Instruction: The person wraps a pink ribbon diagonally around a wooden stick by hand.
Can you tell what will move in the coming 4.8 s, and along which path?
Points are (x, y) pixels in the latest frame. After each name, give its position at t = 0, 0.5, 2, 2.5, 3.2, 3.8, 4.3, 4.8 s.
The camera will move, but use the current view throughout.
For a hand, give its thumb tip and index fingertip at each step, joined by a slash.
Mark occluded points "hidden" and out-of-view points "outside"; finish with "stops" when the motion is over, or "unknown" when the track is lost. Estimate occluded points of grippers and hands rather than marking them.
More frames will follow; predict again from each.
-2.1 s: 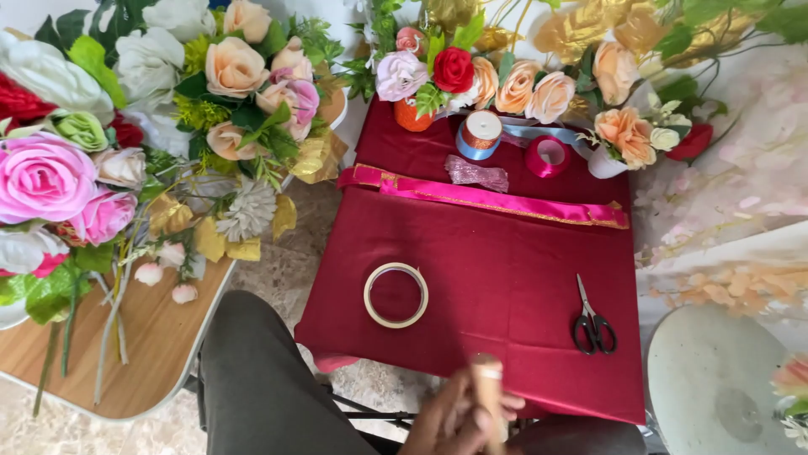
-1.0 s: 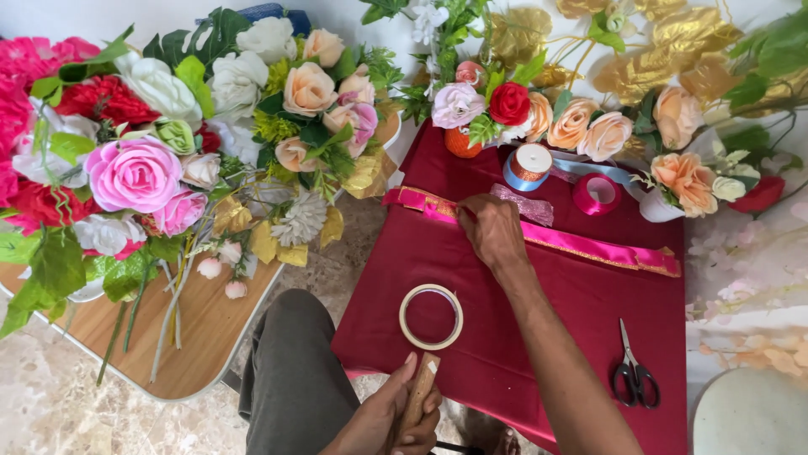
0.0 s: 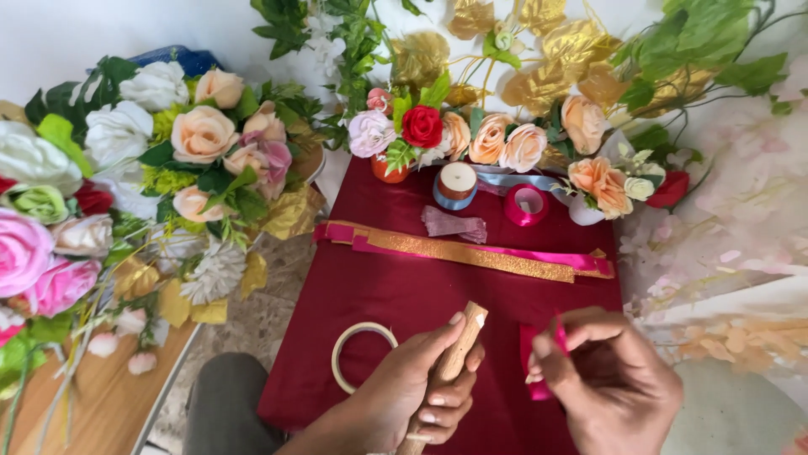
wooden stick: (439, 383) (429, 372) (425, 365) (415, 355) (331, 317) (426, 363) stops
pink satin ribbon strip: (540, 358) (504, 341) (487, 345) (472, 336) (409, 325) (457, 369) (427, 415) (427, 413)
left hand: (460, 311)/(470, 369) (447, 292)/(452, 358) (463, 303)/(479, 340) (462, 303)/(486, 320) (371, 240)/(401, 234) (479, 332)/(468, 355) (482, 341)/(457, 356) (479, 333)/(501, 334)
right hand: (536, 339)/(554, 351) (499, 332)/(509, 312) (481, 321)/(486, 317) (474, 326)/(477, 317) (493, 418)/(491, 378) (495, 339)/(499, 311) (497, 339)/(501, 304) (496, 342)/(500, 315)

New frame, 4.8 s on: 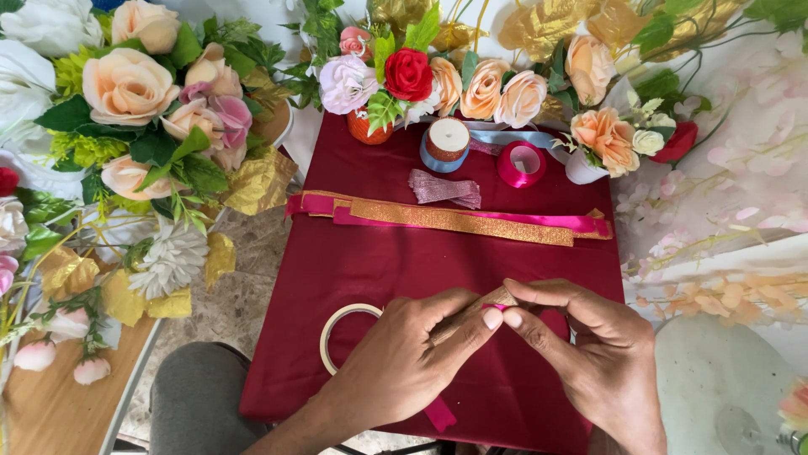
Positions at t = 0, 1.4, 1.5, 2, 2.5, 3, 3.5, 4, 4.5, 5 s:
wooden stick: (427, 349) (410, 343) (411, 339) (426, 346) (413, 346) (432, 372) (401, 360) (395, 351) stops
pink satin ribbon strip: (439, 411) (444, 373) (440, 372) (454, 376) (442, 377) (463, 405) (424, 314) (407, 304) stops
small piece of white tape: hidden hidden hidden hidden hidden outside (528, 345) (497, 330) (496, 326) (495, 323)
left hand: (497, 318)/(515, 314) (453, 312)/(423, 362) (447, 315)/(459, 319) (469, 317)/(412, 371) (457, 323)/(417, 369) (499, 357)/(508, 337) (498, 352)/(503, 344) (487, 341)/(468, 353) (488, 334)/(458, 356) (489, 332)/(467, 349)
right hand: (508, 321)/(511, 291) outside outside outside outside outside (540, 345)/(537, 347) (506, 330)/(504, 332) (502, 332)/(506, 330) (499, 331)/(503, 328)

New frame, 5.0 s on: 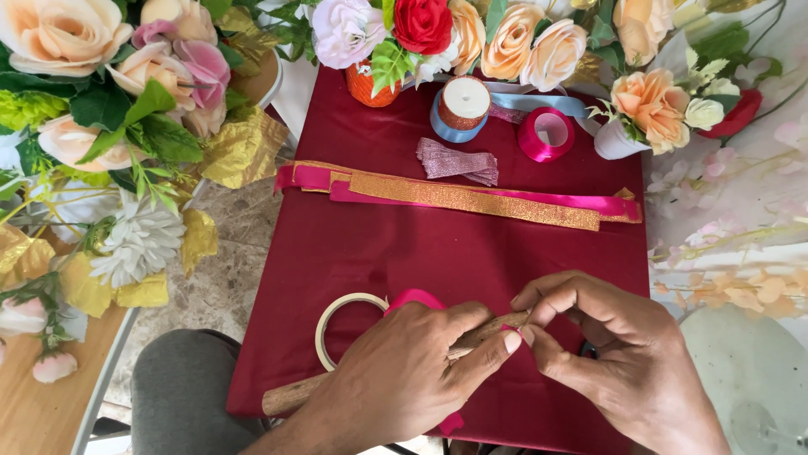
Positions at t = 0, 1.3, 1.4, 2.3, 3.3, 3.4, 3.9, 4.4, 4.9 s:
wooden stick: (404, 358) (405, 365) (401, 363) (401, 366) (440, 355) (440, 356) (438, 356) (442, 360) (460, 350)
pink satin ribbon strip: (413, 300) (428, 303) (426, 302) (424, 302) (509, 357) (513, 358) (515, 363) (520, 372) (525, 365)
small piece of white tape: (520, 327) (530, 329) (524, 326) (520, 329) hidden hidden hidden (505, 275) (525, 277)
left hand: (516, 343)/(487, 356) (513, 348)/(480, 346) (510, 346)/(478, 342) (509, 346)/(469, 348) (482, 252)/(465, 332) (482, 252)/(465, 330) (477, 253)/(455, 330) (480, 263)/(457, 338) (498, 271)/(473, 351)
right hand: (524, 336)/(529, 334) (527, 307)/(536, 334) (533, 321)/(519, 320) (518, 312)/(513, 326) (501, 306)/(501, 323) (500, 305)/(501, 326) (495, 304)/(499, 323) (490, 310)/(470, 282) (506, 305)/(494, 277)

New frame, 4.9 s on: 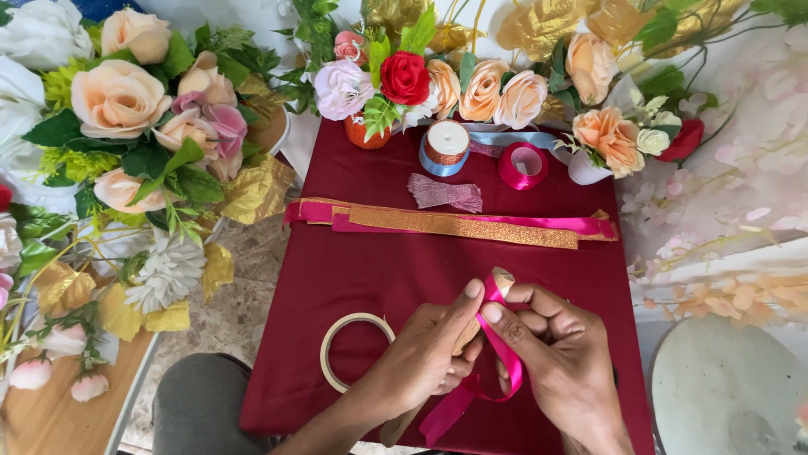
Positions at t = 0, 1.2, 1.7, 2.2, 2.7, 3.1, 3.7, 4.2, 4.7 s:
wooden stick: (449, 354) (448, 351) (449, 358) (452, 359) (452, 360) (427, 342) (439, 363) stops
pink satin ribbon strip: (509, 367) (473, 344) (481, 346) (483, 343) (484, 343) (468, 348) (481, 350) stops
small piece of white tape: (502, 287) (498, 290) (504, 292) (510, 297) (514, 302) (586, 364) hidden hidden hidden
left hand: (478, 282)/(462, 356) (471, 285)/(452, 352) (482, 299)/(460, 355) (489, 307)/(517, 314) (491, 306)/(510, 329) (437, 300)/(411, 352) (450, 314)/(426, 383) stops
right hand: (490, 314)/(479, 290) (496, 329)/(499, 298) (514, 320)/(518, 291) (517, 306)/(517, 302) (521, 311)/(520, 313) (592, 370)/(592, 379) outside outside outside

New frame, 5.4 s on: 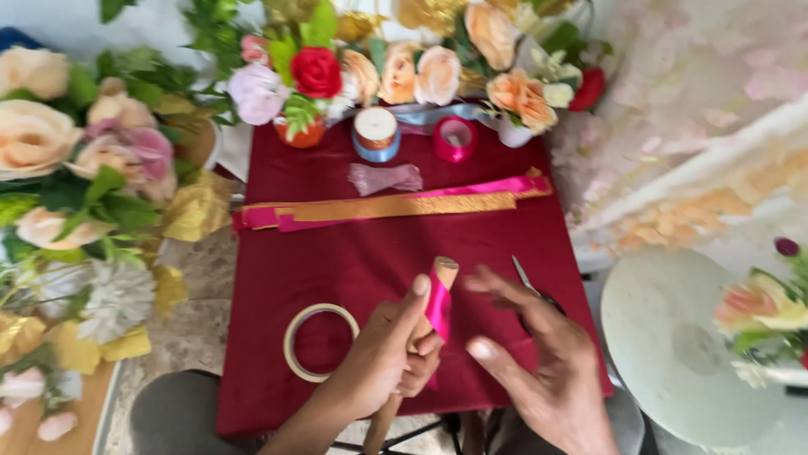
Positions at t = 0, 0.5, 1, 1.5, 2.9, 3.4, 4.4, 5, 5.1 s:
wooden stick: (409, 356) (381, 327) (393, 324) (396, 328) (397, 318) (392, 318) (396, 320) (403, 307) (398, 306)
pink satin ribbon strip: (438, 310) (414, 296) (438, 312) (443, 318) (442, 312) (440, 314) (438, 313) (439, 303) (435, 301)
left hand: (423, 279)/(408, 346) (386, 245)/(387, 319) (393, 248)/(393, 320) (403, 256)/(391, 330) (400, 246)/(400, 313) (392, 243)/(395, 312) (398, 252)/(395, 324) (408, 254)/(404, 320) (399, 247)/(399, 315)
right hand: (471, 344)/(479, 273) (408, 292)/(412, 295) (424, 288)/(439, 305) (425, 295)/(409, 263) (427, 286)/(432, 309) (424, 285)/(431, 306) (421, 289)/(404, 294) (426, 280)/(415, 275) (426, 282)/(417, 280)

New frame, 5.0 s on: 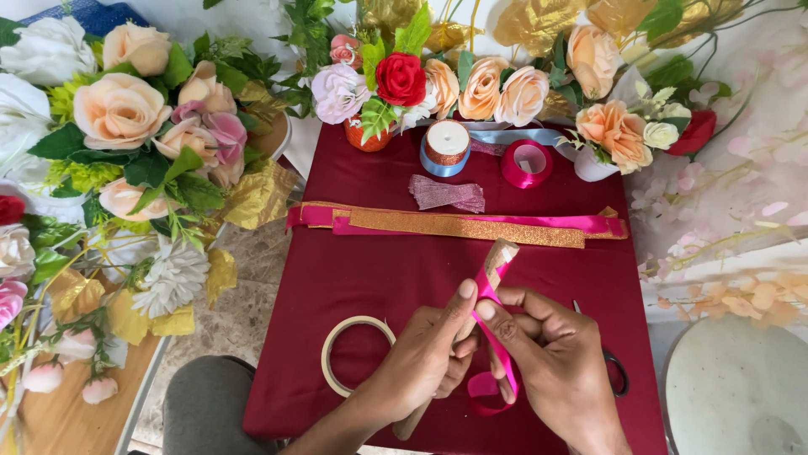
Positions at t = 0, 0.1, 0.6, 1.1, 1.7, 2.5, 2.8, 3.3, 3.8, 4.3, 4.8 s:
wooden stick: (454, 339) (449, 336) (445, 339) (448, 345) (463, 331) (451, 324) (451, 328) (453, 335) (469, 318) (457, 309) (458, 312)
pink satin ribbon strip: (495, 341) (491, 339) (486, 331) (482, 330) (496, 328) (484, 314) (480, 315) (478, 315) (491, 315) (482, 303) (480, 300)
left hand: (469, 282)/(452, 351) (460, 273)/(448, 346) (454, 267)/(443, 343) (456, 276)/(441, 353) (474, 284)/(461, 360) (453, 265)/(442, 344) (455, 266)/(443, 345) (458, 272)/(442, 353) (474, 283)/(466, 361) (458, 269)/(446, 340) (455, 264)/(443, 340)
right hand: (484, 313)/(469, 304) (484, 315)/(472, 310) (481, 312)/(480, 336) (479, 315)/(479, 320) (491, 307)/(477, 310) (485, 308)/(487, 332) (482, 308)/(484, 331) (481, 313)/(474, 297) (491, 304)/(477, 303) (485, 305)/(487, 327) (483, 302)/(486, 331)

